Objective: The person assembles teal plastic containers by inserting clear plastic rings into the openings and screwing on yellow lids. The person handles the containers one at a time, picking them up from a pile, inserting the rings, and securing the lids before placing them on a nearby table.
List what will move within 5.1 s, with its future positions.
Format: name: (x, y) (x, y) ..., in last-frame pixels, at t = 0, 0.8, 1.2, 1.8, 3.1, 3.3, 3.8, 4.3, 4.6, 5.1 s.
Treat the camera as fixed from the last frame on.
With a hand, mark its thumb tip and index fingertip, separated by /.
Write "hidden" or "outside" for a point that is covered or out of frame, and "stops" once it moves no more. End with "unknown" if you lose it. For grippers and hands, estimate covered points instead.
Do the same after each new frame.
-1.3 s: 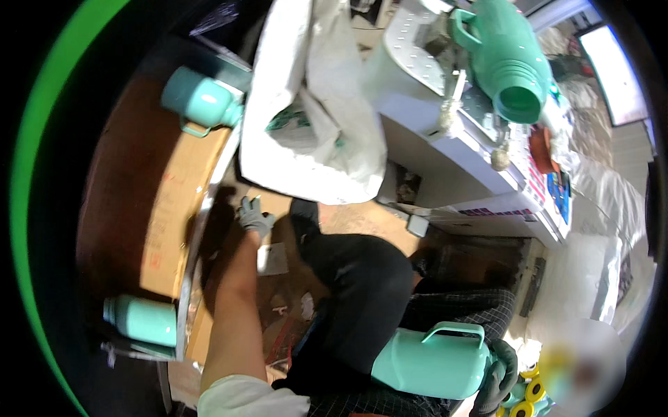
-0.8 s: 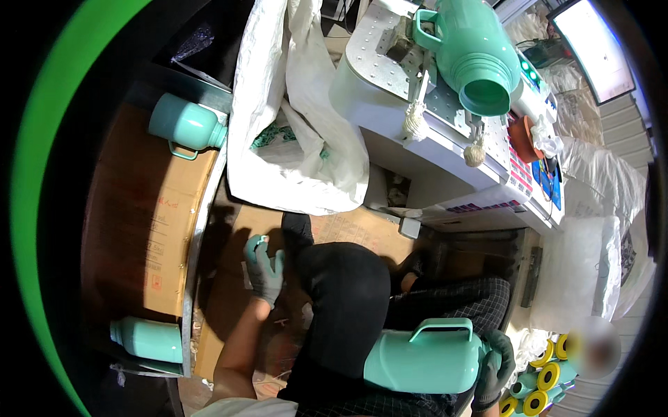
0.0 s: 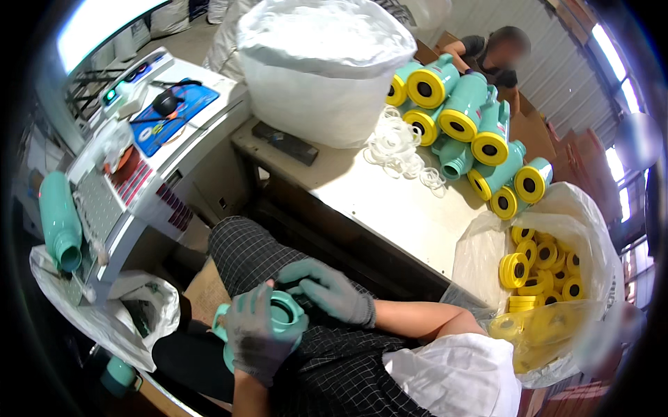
teal plastic jug with handle: (266, 328) (261, 332) (246, 344) (247, 346) (302, 224) (293, 230) (286, 234) (284, 241) (280, 244) (238, 194)
small red and white sticker: hidden hidden hidden hidden hidden hidden (190, 222) (241, 246) (245, 242) (204, 169)
clear plastic ring: hidden (294, 226) (229, 327) hidden hidden hidden hidden hidden hidden hidden
left hand: (300, 318)/(265, 281) (282, 327)/(228, 294) (265, 347)/(241, 340) (223, 343)/(216, 334) (180, 218)/(175, 216) (193, 236)/(168, 230) (187, 242)/(178, 239) (233, 250)/(236, 247) (226, 267)/(215, 270) (79, 261)/(71, 233)
right hand: (304, 281)/(290, 270) (319, 239)/(317, 231) (271, 361)/(248, 338) (262, 363)/(248, 346) (360, 259)/(363, 217) (344, 275)/(358, 218) (329, 287)/(343, 231) (324, 293)/(337, 242) (324, 294)/(333, 243) (296, 250)/(314, 182)

